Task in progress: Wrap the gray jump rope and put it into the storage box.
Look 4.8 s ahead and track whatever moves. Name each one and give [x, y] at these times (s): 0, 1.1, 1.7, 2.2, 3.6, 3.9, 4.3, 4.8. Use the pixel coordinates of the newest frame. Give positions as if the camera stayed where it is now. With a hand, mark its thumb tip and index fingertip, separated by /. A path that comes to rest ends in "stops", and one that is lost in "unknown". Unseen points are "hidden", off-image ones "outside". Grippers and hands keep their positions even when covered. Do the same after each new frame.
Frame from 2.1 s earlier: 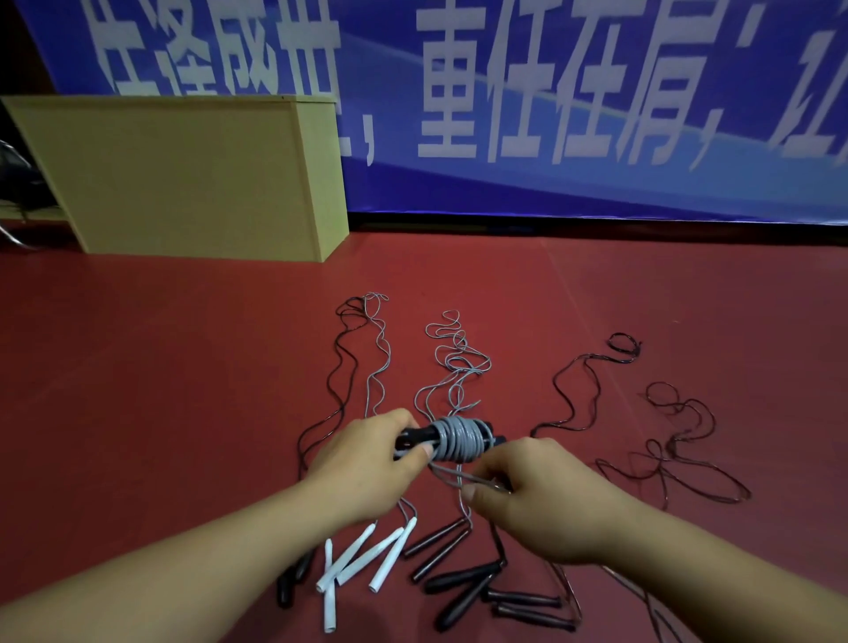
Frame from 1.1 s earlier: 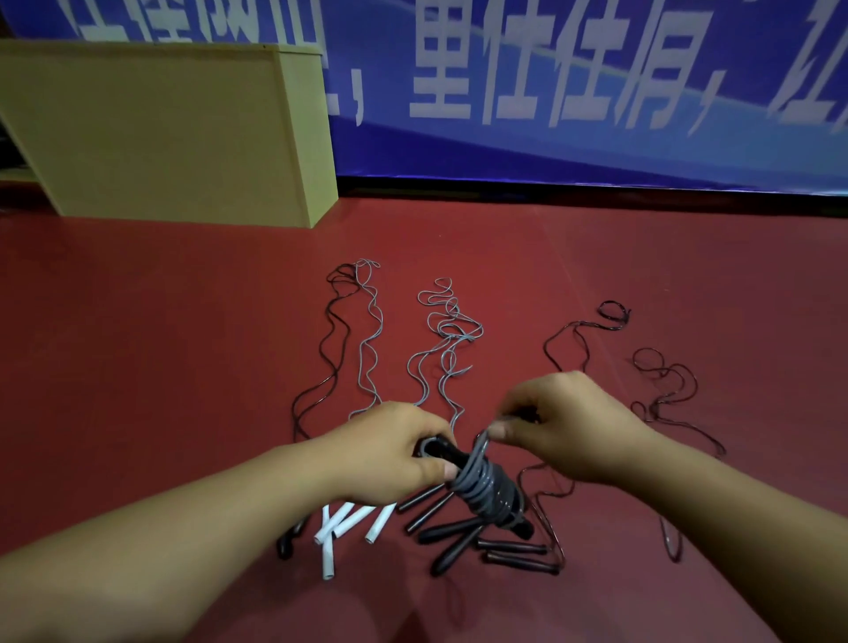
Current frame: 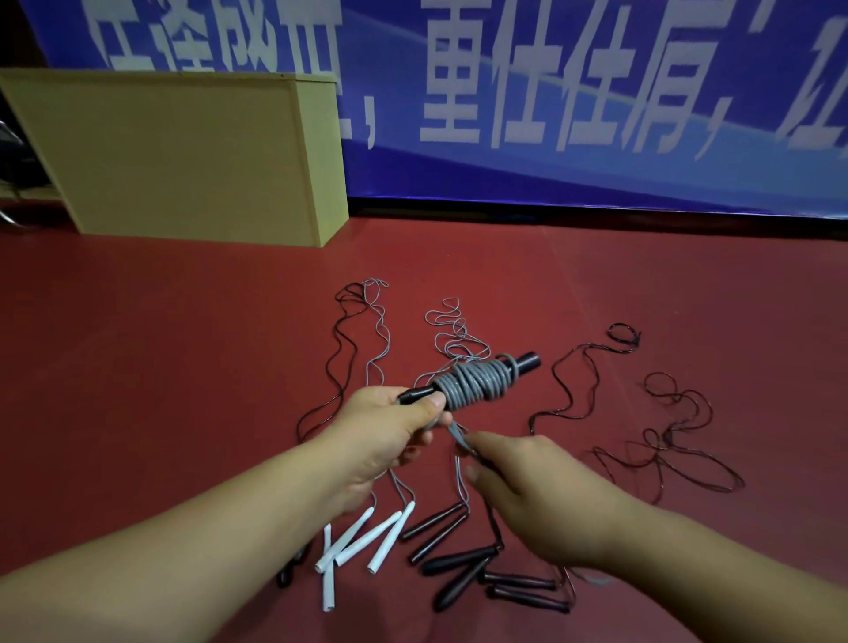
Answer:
gray jump rope with black handles: [473, 382] [447, 454] [465, 517] [513, 497] [437, 409] [443, 413] [442, 423] [452, 454]
left hand: [442, 397]/[450, 417] [427, 435]/[405, 435] [445, 462]/[450, 471] [466, 436]/[479, 443] [488, 393]/[463, 413] [494, 442]/[466, 424] [489, 441]/[472, 426] [475, 435]/[478, 411]
right hand: [462, 463]/[475, 475] [463, 452]/[470, 470] [474, 442]/[503, 447] [494, 429]/[496, 443] [469, 387]/[468, 408] [478, 394]/[482, 421] [486, 407]/[493, 433] [489, 407]/[487, 427]

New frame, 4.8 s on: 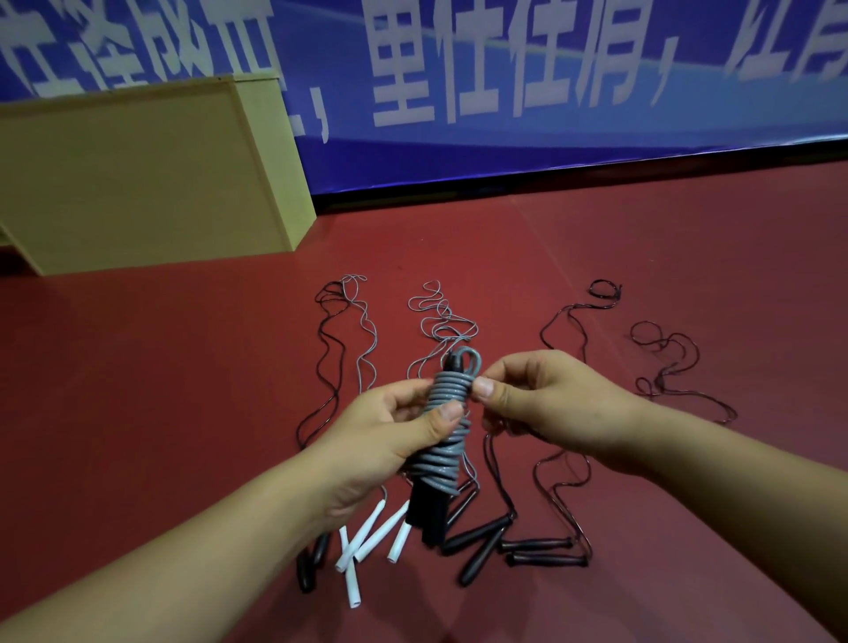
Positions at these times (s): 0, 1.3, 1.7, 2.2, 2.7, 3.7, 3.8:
gray jump rope with black handles: [441, 437] [427, 419] [436, 432] [455, 416] [433, 443] [427, 447] [429, 458]
left hand: [460, 415]/[463, 390] [470, 431]/[467, 403] [452, 418]/[466, 393] [453, 378]/[482, 369] [492, 388]/[478, 404] [472, 424]/[472, 403] [464, 425]/[477, 409]
right hand: [470, 384]/[473, 405] [465, 382]/[482, 417] [471, 392]/[477, 399] [466, 380]/[470, 381] [476, 413]/[465, 409] [476, 391]/[511, 398] [474, 392]/[501, 400]

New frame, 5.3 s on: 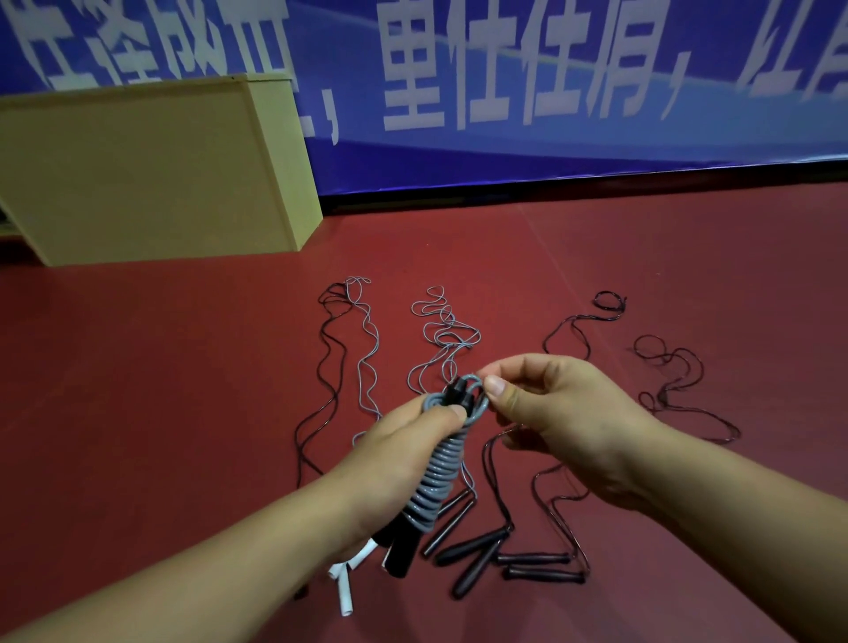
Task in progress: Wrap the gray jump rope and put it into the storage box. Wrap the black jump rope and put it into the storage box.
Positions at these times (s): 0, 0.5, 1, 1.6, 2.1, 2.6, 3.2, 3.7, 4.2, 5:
gray jump rope with black handles: [435, 475] [436, 460] [436, 464] [431, 466] [422, 475] [424, 486] [404, 476] [366, 383] [152, 559] outside
left hand: [464, 406]/[474, 424] [454, 398]/[466, 414] [458, 399]/[471, 410] [458, 387]/[460, 412] [469, 403]/[459, 425] [481, 411]/[466, 430] [483, 400]/[438, 443] [421, 403]/[347, 397] [194, 469]/[191, 514] outside
right hand: [474, 383]/[469, 389] [474, 382]/[479, 407] [476, 376]/[494, 399] [473, 356]/[479, 389] [465, 367]/[475, 397] [461, 371]/[477, 400] [459, 386]/[452, 405] [422, 358]/[431, 387] [248, 442]/[234, 452] outside

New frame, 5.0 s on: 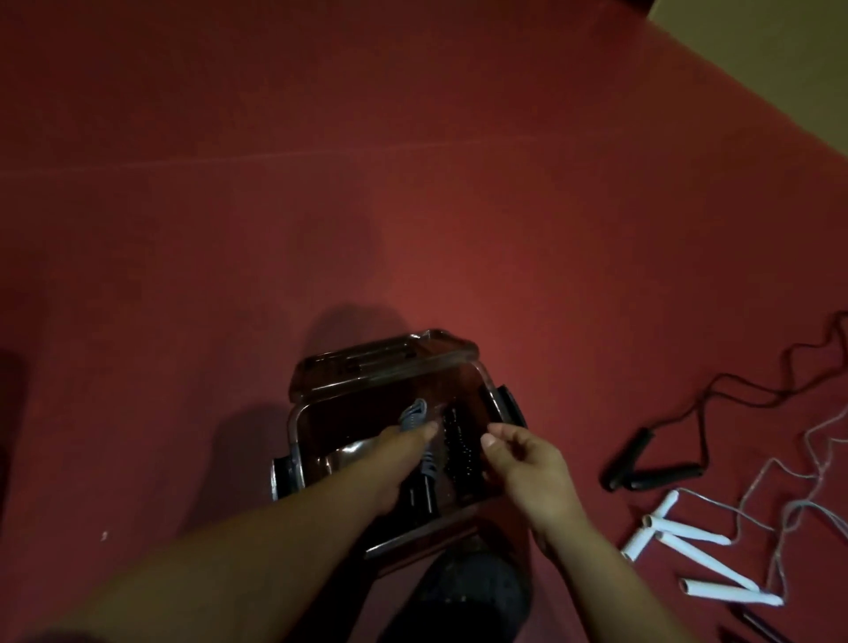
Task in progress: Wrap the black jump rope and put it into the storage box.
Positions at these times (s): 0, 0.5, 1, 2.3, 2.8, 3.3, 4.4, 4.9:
left hand: [442, 426]/[436, 440] [572, 440]/[533, 414] outside outside unknown
right hand: [484, 438]/[482, 427] [605, 472]/[601, 468] outside outside unknown

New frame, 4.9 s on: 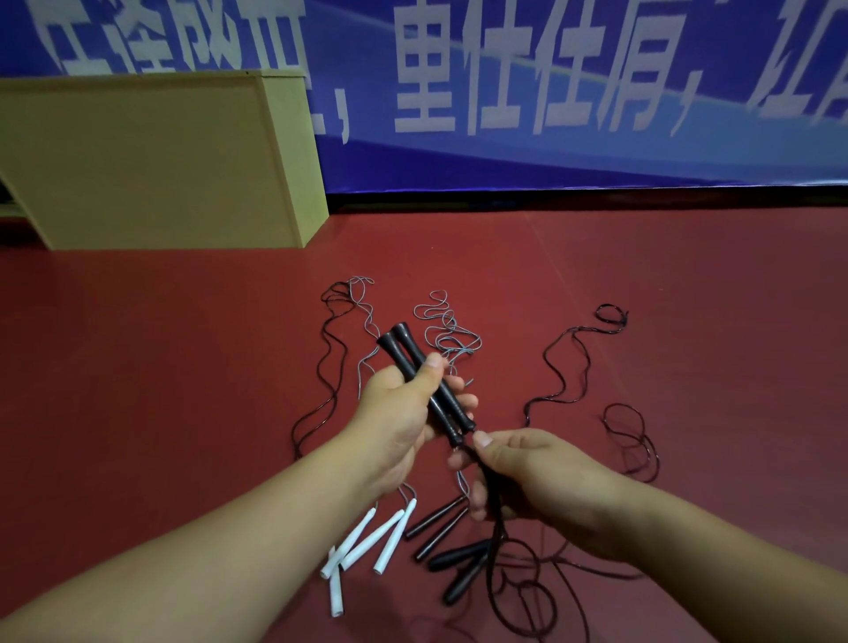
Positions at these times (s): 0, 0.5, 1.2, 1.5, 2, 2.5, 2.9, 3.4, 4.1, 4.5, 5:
black jump rope with slim handles: [427, 384] [409, 386] [502, 431] [490, 435] [434, 425] [416, 433] [441, 429] [459, 476] [474, 441] [473, 424] [452, 396]
left hand: [439, 356]/[451, 367] [423, 390]/[416, 395] [517, 437]/[498, 458] [492, 457]/[488, 463] [438, 438]/[437, 445] [407, 447]/[413, 454] [436, 446]/[442, 448] [480, 502]/[459, 504] [486, 418]/[489, 462] unknown
right hand: [471, 433]/[449, 468] [504, 435]/[534, 467] [541, 383]/[534, 422] [527, 396]/[518, 417] [543, 445]/[535, 445] [536, 479]/[536, 481] [541, 419]/[549, 448] [535, 413]/[551, 444] [546, 418]/[554, 432] [543, 401]/[550, 438] [534, 412]/[535, 429]

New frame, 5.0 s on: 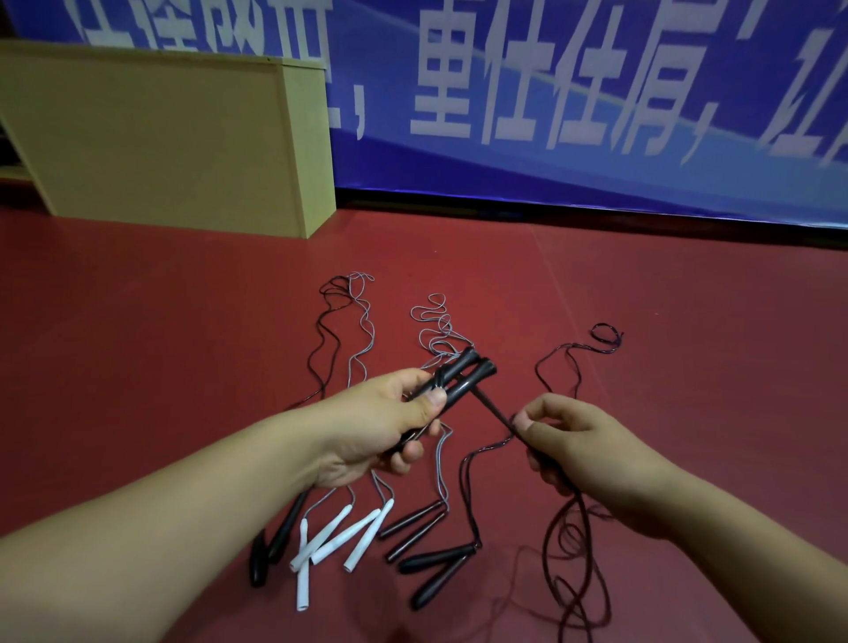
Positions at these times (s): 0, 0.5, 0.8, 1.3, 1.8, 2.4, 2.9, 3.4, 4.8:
black jump rope with slim handles: [437, 396] [417, 383] [417, 383] [431, 477] [486, 486] [435, 373] [414, 376] [420, 401] [453, 392]
left hand: [447, 393]/[451, 400] [425, 382]/[429, 385] [424, 385]/[428, 388] [436, 483]/[437, 483] [482, 491]/[500, 493] [438, 367]/[454, 379] [414, 375]/[421, 392] [426, 408]/[428, 410] [435, 380]/[455, 401]
right hand: [518, 421]/[518, 439] [515, 424]/[510, 416] [499, 434]/[499, 465] [500, 425]/[487, 452] [494, 419]/[509, 450] [488, 414]/[488, 459] [484, 433]/[507, 454] [466, 451]/[460, 468] [501, 434]/[505, 455]

